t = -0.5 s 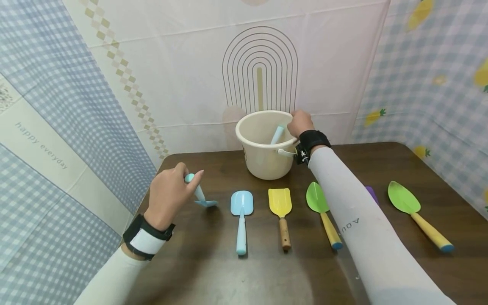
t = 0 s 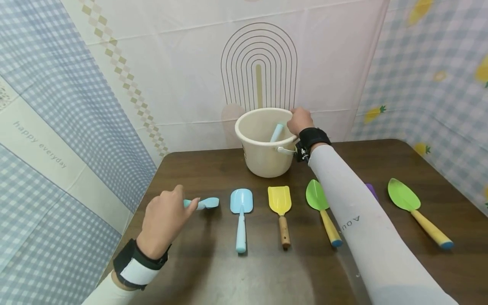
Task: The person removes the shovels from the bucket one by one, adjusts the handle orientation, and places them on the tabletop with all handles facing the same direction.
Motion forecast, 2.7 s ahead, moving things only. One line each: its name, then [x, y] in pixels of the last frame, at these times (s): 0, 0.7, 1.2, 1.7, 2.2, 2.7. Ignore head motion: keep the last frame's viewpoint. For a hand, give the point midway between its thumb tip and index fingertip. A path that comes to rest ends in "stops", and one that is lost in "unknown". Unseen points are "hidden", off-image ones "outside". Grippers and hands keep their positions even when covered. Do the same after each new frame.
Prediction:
light blue shovel with tapered blade: [198, 204] [206, 213] [209, 215] stops
left hand: [191, 204] [202, 223] [206, 231] [208, 230] [226, 180] [256, 129]

